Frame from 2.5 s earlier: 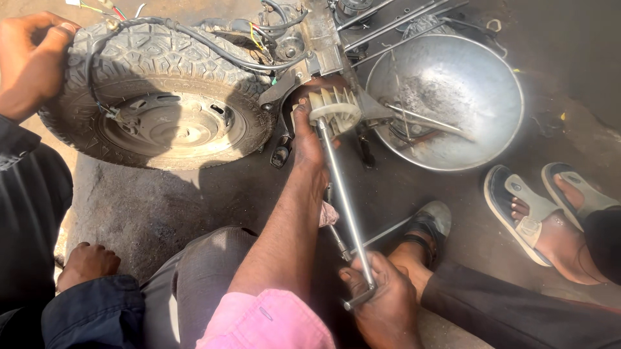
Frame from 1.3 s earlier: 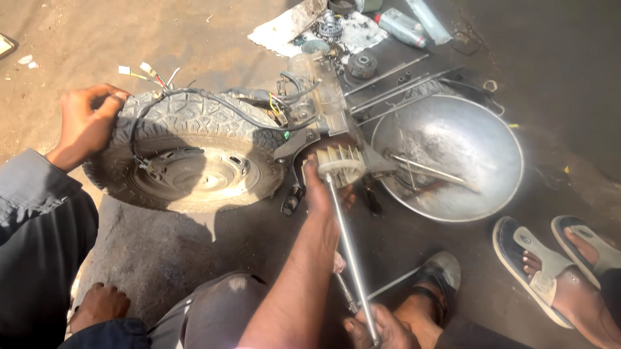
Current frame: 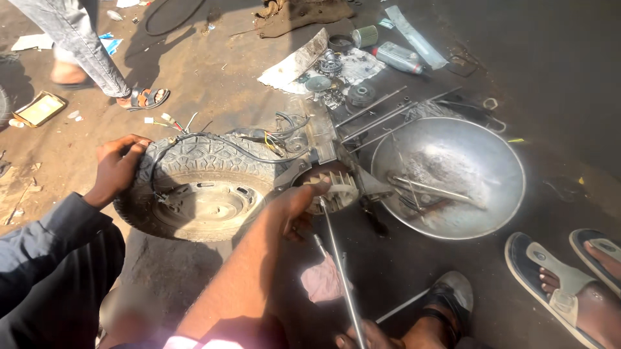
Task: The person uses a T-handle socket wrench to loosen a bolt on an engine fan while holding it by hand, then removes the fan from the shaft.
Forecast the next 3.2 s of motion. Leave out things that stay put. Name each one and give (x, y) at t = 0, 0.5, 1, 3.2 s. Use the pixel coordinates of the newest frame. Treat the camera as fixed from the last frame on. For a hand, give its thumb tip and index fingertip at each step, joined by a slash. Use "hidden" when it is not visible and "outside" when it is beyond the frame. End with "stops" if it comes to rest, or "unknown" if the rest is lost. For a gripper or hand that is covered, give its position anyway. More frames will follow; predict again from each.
steel T-handle socket wrench: (343, 278) (336, 269) (327, 257) (359, 281)
left hand: (141, 144)/(148, 143) (138, 142)/(144, 140) (136, 138)/(141, 138) (341, 180)/(322, 202)

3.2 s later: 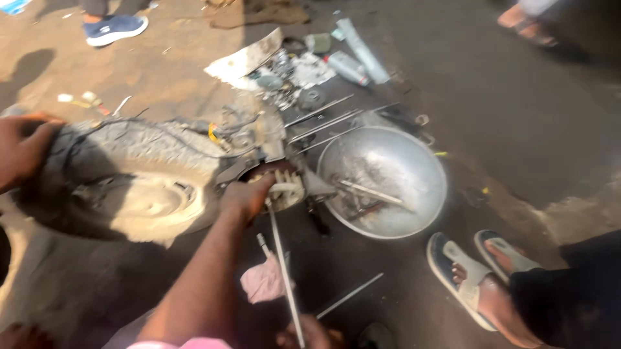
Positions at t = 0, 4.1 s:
steel T-handle socket wrench: (287, 278) (332, 321)
pink cloth rag: (265, 280) (238, 244)
left hand: (271, 176)/(252, 198) (262, 203)/(259, 205)
right hand: (293, 340)/(296, 326) outside

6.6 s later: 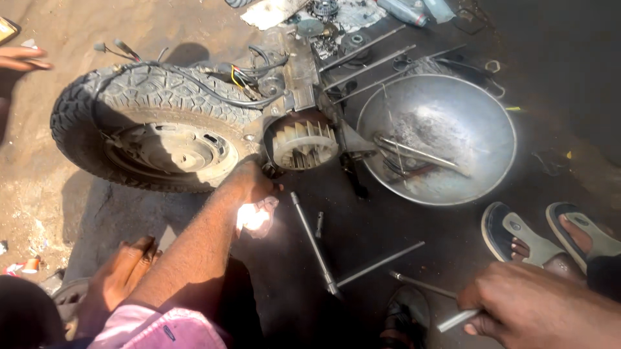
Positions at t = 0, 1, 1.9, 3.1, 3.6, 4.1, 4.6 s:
steel T-handle socket wrench: (437, 290) (410, 307) (393, 167) (403, 255) (397, 228) (398, 207) (405, 176)
pink cloth rag: (256, 216) (263, 212) stops
right hand: (473, 337)/(490, 334) (426, 320)/(431, 311) (429, 164)/(436, 170) (432, 221)/(445, 228) (420, 220)/(444, 239) (429, 195)/(441, 213) (436, 183)/(447, 194)

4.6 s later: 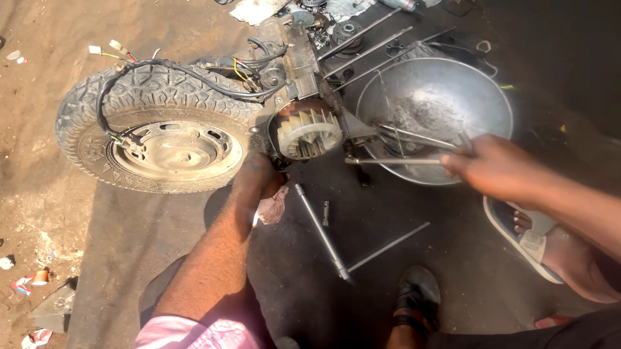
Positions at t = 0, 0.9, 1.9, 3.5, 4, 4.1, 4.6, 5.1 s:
steel T-handle socket wrench: (408, 161) (395, 191) (386, 181) hidden hidden hidden hidden (420, 268)
pink cloth rag: (272, 207) (272, 205) (273, 205) (272, 201) (271, 201) (271, 202) (236, 203) (278, 205)
left hand: (288, 179)/(269, 176) (289, 176)/(272, 178) (291, 175)/(273, 176) (288, 171)/(273, 169) (286, 169)/(270, 169) (286, 171)/(270, 169) (273, 169)/(266, 164) (283, 170)/(274, 167)
right hand: (439, 165)/(448, 175) (433, 182)/(448, 196) (424, 190)/(431, 190) unknown

